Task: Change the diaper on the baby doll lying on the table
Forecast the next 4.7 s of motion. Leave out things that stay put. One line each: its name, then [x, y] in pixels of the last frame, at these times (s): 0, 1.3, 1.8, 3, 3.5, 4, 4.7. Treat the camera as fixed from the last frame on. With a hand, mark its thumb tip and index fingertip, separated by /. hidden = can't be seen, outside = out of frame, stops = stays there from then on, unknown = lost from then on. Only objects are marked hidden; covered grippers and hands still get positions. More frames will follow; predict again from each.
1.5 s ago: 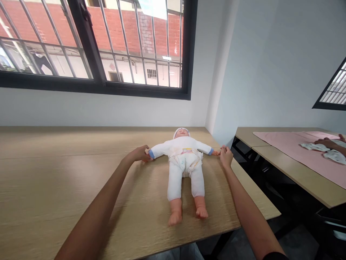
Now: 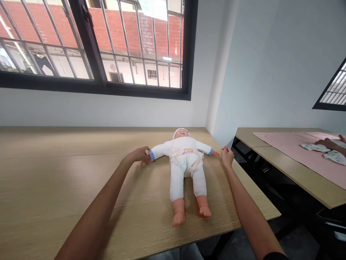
left hand: [153, 161]/[151, 154] [153, 161]/[151, 154] [152, 161]/[151, 154] [148, 162]/[150, 155] [149, 162]/[150, 156] [151, 159]/[149, 159] [158, 139]/[159, 137]
right hand: [225, 146]/[221, 150] [228, 147]/[222, 150] [227, 147]/[222, 152] [227, 148]/[222, 150] [226, 148]/[222, 151] [220, 148]/[218, 153] [215, 145]/[216, 145]

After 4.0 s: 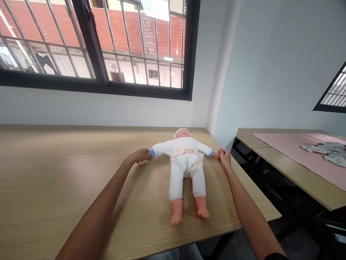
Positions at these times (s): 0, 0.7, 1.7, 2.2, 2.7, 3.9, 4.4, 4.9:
baby doll in white outfit and diaper: [185, 160] [189, 158] [182, 175] [183, 175] [183, 173] stops
left hand: [152, 159]/[150, 159] [159, 139]/[160, 137] [170, 146]/[167, 148] [173, 150]/[170, 150] [155, 141]/[152, 145] unknown
right hand: [220, 148]/[218, 153] [216, 146]/[217, 146] [205, 148]/[203, 154] [201, 151]/[200, 158] [215, 145]/[210, 148] [216, 144]/[212, 147] [215, 144]/[216, 146] [215, 147]/[216, 148]

